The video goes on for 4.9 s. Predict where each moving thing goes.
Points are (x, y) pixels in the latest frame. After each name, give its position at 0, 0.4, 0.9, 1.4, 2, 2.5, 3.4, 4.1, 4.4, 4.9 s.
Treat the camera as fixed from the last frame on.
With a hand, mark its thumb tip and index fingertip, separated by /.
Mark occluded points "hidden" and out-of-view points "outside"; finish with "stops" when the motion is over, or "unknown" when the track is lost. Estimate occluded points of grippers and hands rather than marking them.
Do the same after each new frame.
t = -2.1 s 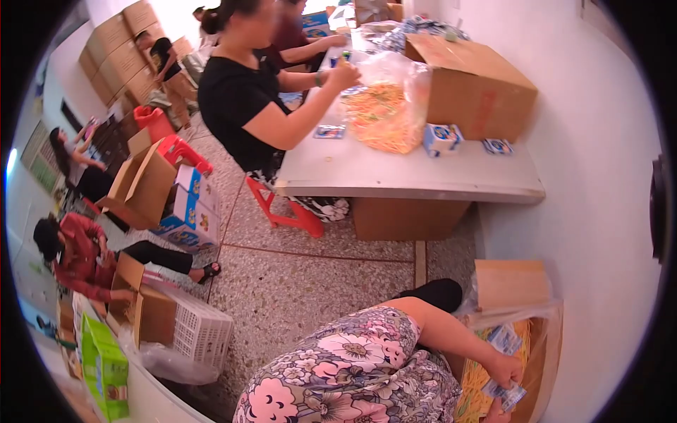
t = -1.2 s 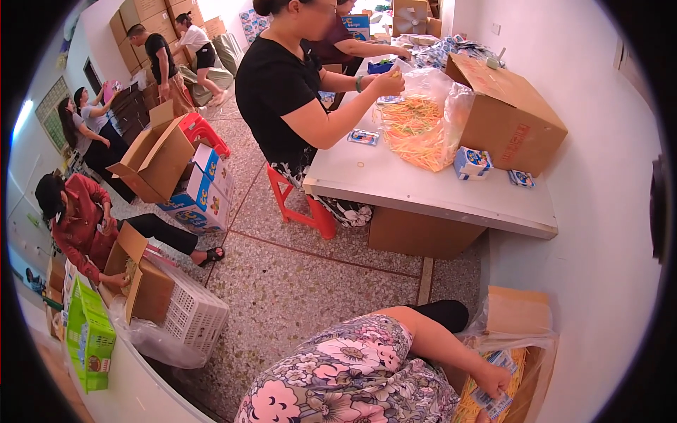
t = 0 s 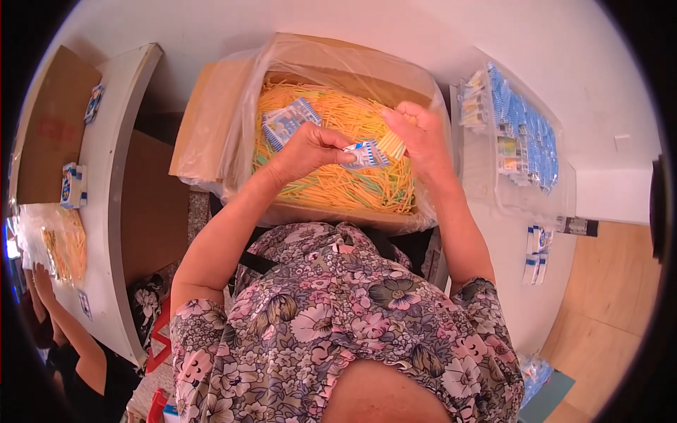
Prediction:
blue and white plastic packet: (365, 155) (369, 149) (394, 162) (527, 248) stops
bunch of yellow sticks: (396, 140) (382, 133) hidden hidden hidden hidden hidden hidden hidden hidden
bunch of yellow and green sticks: hidden hidden hidden hidden hidden hidden (398, 156) (356, 131) (365, 140) (370, 151)
left hand: (352, 156)/(356, 150) (358, 153)/(362, 154) (380, 169)/(381, 171) (292, 128)/(297, 108) (289, 129)/(285, 95) (288, 97)/(287, 87) (399, 184)/(405, 162) (371, 140)/(365, 152) (377, 143)/(374, 155) (381, 158)/(375, 169)
right hand: (385, 115)/(392, 127) (383, 126)/(386, 126) (394, 172)/(408, 149) (536, 252)/(545, 247) (549, 255)/(561, 256) (385, 184)/(392, 175) (391, 163)/(392, 165) (377, 175)/(382, 174) (383, 162)/(389, 169) (376, 141)/(378, 139)

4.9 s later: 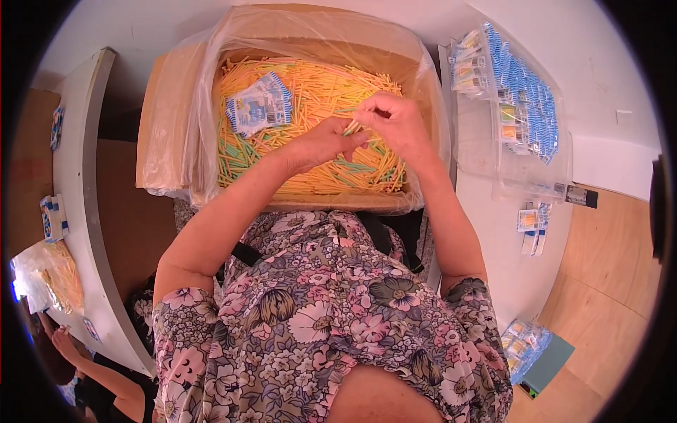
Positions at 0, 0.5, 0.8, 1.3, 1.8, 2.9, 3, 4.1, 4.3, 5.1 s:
blue and white plastic packet: hidden hidden hidden hidden hidden (288, 102) (298, 109) (354, 138) (349, 132) (527, 227)
bunch of yellow and green sticks: (354, 126) (334, 121) (331, 121) (333, 116) (372, 146) (360, 160) (356, 156) (382, 127) (371, 119) hidden
left hand: (367, 134)/(362, 145) (355, 107)/(357, 121) (345, 102)/(353, 114) (353, 112)/(356, 119) (336, 143)/(331, 125) (277, 100)/(270, 99) (291, 104)/(289, 106) (338, 136)/(342, 133) (337, 136)/(339, 135) (226, 104)/(233, 80)
right hand: (360, 115)/(362, 112) (352, 122)/(361, 103) (334, 147)/(342, 84) (335, 140)/(347, 82) (361, 129)/(371, 136) (350, 144)/(361, 149) (344, 140)/(356, 146) (375, 103)/(380, 114) (363, 100)/(372, 105) (529, 227)/(535, 221)

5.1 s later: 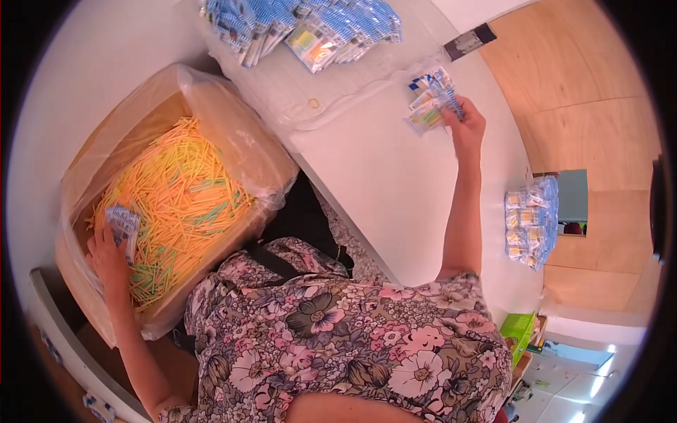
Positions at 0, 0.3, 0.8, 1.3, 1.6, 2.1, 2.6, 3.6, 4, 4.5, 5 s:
blue and white plastic packet: (432, 114) (436, 105) (410, 112) (410, 112) (410, 112) (410, 112) (410, 112) (410, 112) (410, 112) hidden hidden
blue and white plastic packet: hidden hidden (133, 215) (155, 213) (224, 205) (231, 212) (181, 192) (201, 189) (199, 183) (424, 100) (422, 103)
bunch of yellow sticks: hidden hidden hidden (214, 170) (194, 163) (217, 187) (240, 209) (180, 180) hidden hidden hidden
left hand: (119, 241)/(108, 222) (125, 239)/(111, 225) (121, 220)/(117, 219) (142, 218)/(145, 215) (207, 207)/(211, 204) (220, 209)/(220, 201) (168, 191)/(180, 184) (182, 196)/(187, 189) (179, 192)/(187, 186) (122, 242)/(107, 220) (117, 228)/(108, 226)
right hand: (436, 112)/(439, 101) (448, 94)/(460, 82) (214, 186)/(220, 180) (219, 176)/(227, 169) (192, 178)/(197, 176) (180, 196)/(192, 184) (221, 202)/(229, 196) (165, 180)/(177, 171) (190, 188)/(186, 170) (438, 99)/(445, 89) (344, 141)/(340, 125)

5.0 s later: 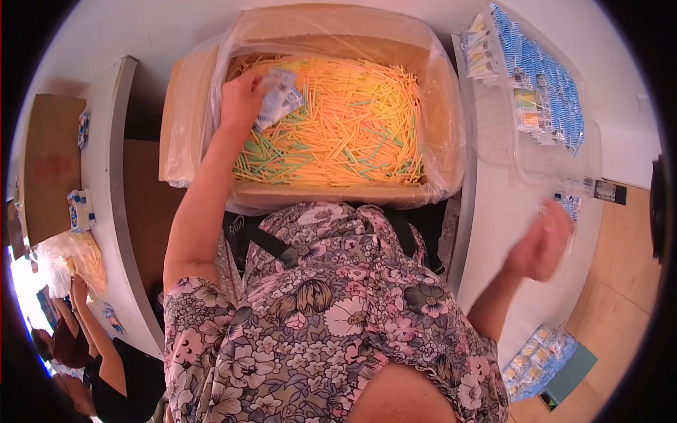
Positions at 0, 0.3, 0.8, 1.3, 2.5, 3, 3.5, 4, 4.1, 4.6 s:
blue and white plastic packet: (275, 88) (288, 76) (307, 67) (316, 67) (309, 66) (306, 72) (339, 149) (354, 142) (358, 143) (376, 163)
bunch of yellow sticks: hidden hidden hidden hidden (383, 88) (379, 84) (359, 93) (367, 86) (368, 86) (372, 120)
left hand: (267, 89)/(260, 80) (279, 71)/(278, 66) (301, 62)/(300, 57) (309, 64)/(306, 60) (299, 65)/(298, 64) (298, 69)/(298, 68) (339, 143)/(348, 141) (352, 136)/(358, 133) (358, 138)/(364, 135) (370, 153)/(372, 148)
right hand: (531, 212)/(543, 203) (360, 154)/(361, 142) (346, 151)/(353, 126) (371, 131)/(373, 126) (374, 84)/(372, 91) (366, 68)/(367, 75) (358, 66)/(341, 81) (355, 86)/(359, 69) (357, 89)/(365, 69) (374, 107)/(368, 97)

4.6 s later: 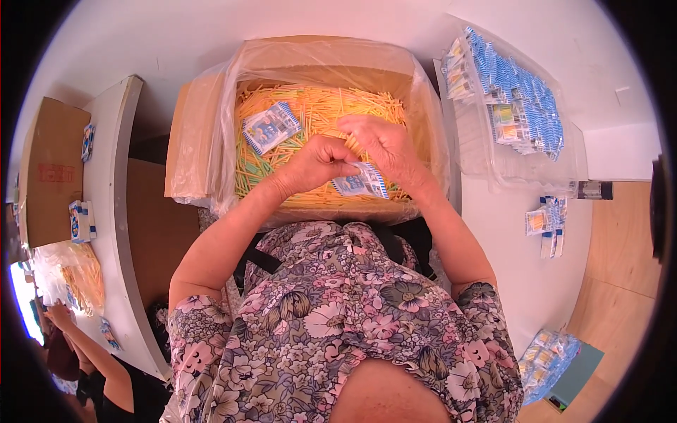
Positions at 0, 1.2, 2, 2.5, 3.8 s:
blue and white plastic packet: (361, 181) (345, 142) (351, 196) (359, 153) (360, 137)
bunch of yellow sticks: (354, 141) (393, 138) (375, 149) (386, 145) hidden
left hand: (355, 172)/(357, 168) (339, 140)/(341, 140) (347, 185)/(346, 184) (345, 151)/(351, 146) (343, 140)/(346, 137)
right hand: (356, 129)/(350, 121) (386, 114)/(397, 128) (371, 128)/(382, 139) (375, 121)/(386, 133) (366, 143)/(372, 124)

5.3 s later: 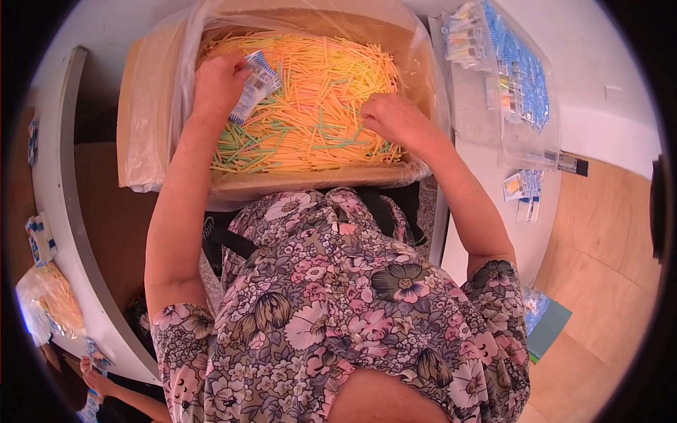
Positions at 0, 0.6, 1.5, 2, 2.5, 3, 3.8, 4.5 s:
blue and white plastic packet: (254, 90) (265, 73) (272, 63) (353, 119) (360, 128) (343, 109) (354, 92) (362, 100)
bunch of yellow sticks: hidden hidden (353, 56) (345, 70) (373, 80) (390, 136) (392, 136) (395, 80)
left hand: (244, 73)/(239, 66) (256, 56)/(255, 52) (252, 42)/(263, 40) (354, 104)/(364, 100) (361, 112)/(366, 111) (347, 101)/(349, 101) (344, 95)/(345, 94) (350, 103)/(353, 100)
right hand: (372, 127)/(375, 120) (340, 108)/(346, 99) (338, 34)/(339, 43) (349, 51)/(331, 44) (351, 78)/(363, 81) (373, 124)/(385, 127) (381, 116)/(391, 123) (383, 54)/(394, 68)

